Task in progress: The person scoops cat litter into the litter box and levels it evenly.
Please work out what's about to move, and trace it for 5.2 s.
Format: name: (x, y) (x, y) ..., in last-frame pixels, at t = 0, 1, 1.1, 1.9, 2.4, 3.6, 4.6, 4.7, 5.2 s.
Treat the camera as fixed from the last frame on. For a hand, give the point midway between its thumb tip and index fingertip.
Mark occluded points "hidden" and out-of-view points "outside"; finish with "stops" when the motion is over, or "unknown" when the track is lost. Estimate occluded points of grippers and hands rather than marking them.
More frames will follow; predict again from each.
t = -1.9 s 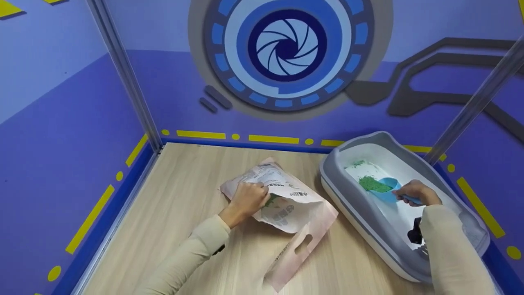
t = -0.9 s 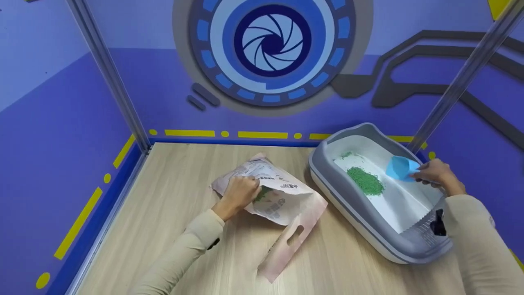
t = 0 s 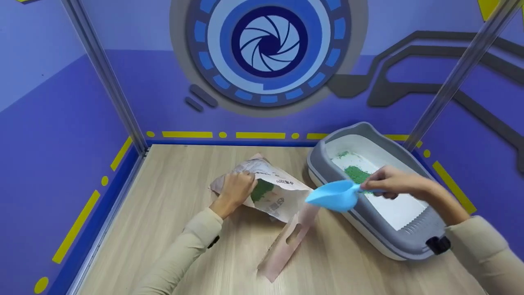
blue plastic scoop: (340, 196) (275, 206) (272, 204) (264, 196) (266, 195) hidden (272, 197) (274, 198) (283, 204)
right hand: (364, 194) (290, 209) (285, 207) (275, 201) (275, 200) unknown

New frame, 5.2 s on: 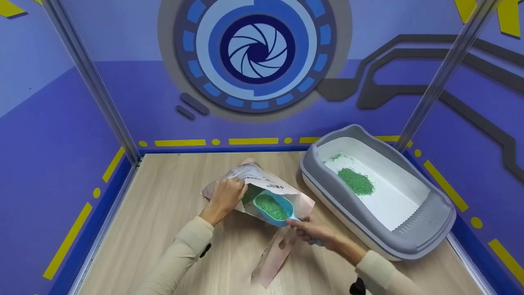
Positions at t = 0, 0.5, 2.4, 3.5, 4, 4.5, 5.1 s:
blue plastic scoop: (277, 209) (324, 196) hidden hidden hidden (392, 168) (335, 162)
right hand: (294, 227) (350, 209) unknown

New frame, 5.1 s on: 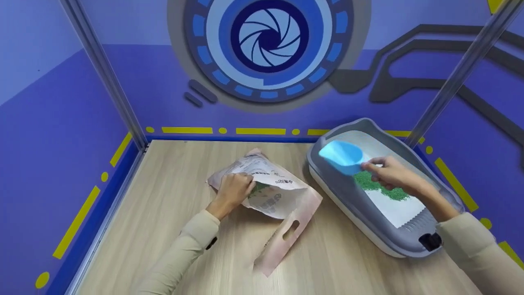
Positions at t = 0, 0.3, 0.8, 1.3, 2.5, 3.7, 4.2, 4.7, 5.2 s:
blue plastic scoop: (345, 157) (320, 184) (292, 205) (284, 203) (262, 187) hidden (257, 187) (263, 184) (273, 189)
right hand: (363, 172) (344, 194) (314, 210) (300, 206) (274, 191) unknown

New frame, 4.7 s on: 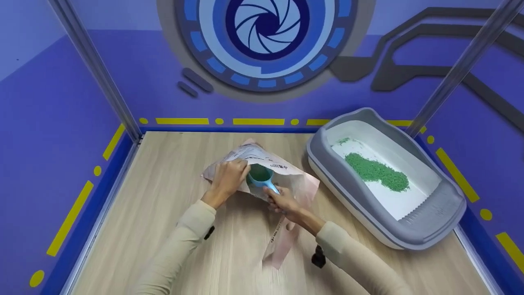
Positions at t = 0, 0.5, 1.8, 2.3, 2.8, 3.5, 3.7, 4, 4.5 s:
blue plastic scoop: (262, 177) (272, 183) (387, 157) (394, 179) (395, 183) (405, 181) (408, 181) (412, 176) (370, 154)
right hand: (268, 195) (286, 205) (406, 172) (408, 188) (409, 194) (414, 195) (417, 196) (417, 192) (385, 173)

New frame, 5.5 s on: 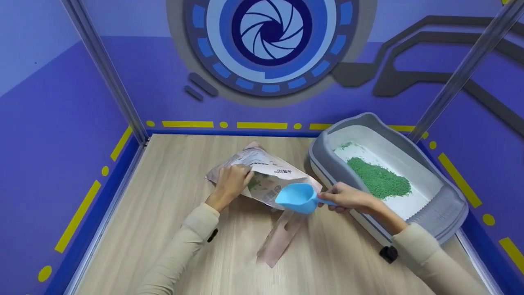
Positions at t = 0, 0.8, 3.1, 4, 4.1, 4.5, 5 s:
blue plastic scoop: (300, 198) (262, 190) (257, 180) (264, 189) (268, 191) (294, 198) (322, 185)
right hand: (322, 206) (274, 194) (264, 184) (281, 204) (287, 205) (316, 209) (350, 191)

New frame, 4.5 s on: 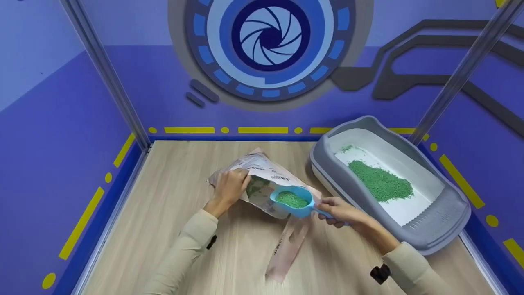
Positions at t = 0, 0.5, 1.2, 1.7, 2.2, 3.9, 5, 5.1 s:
blue plastic scoop: (296, 202) (323, 188) (367, 146) (380, 154) (381, 155) (402, 161) (356, 166) (347, 177)
right hand: (318, 212) (351, 194) (386, 157) (393, 159) (389, 159) (409, 173) (379, 173) (375, 184)

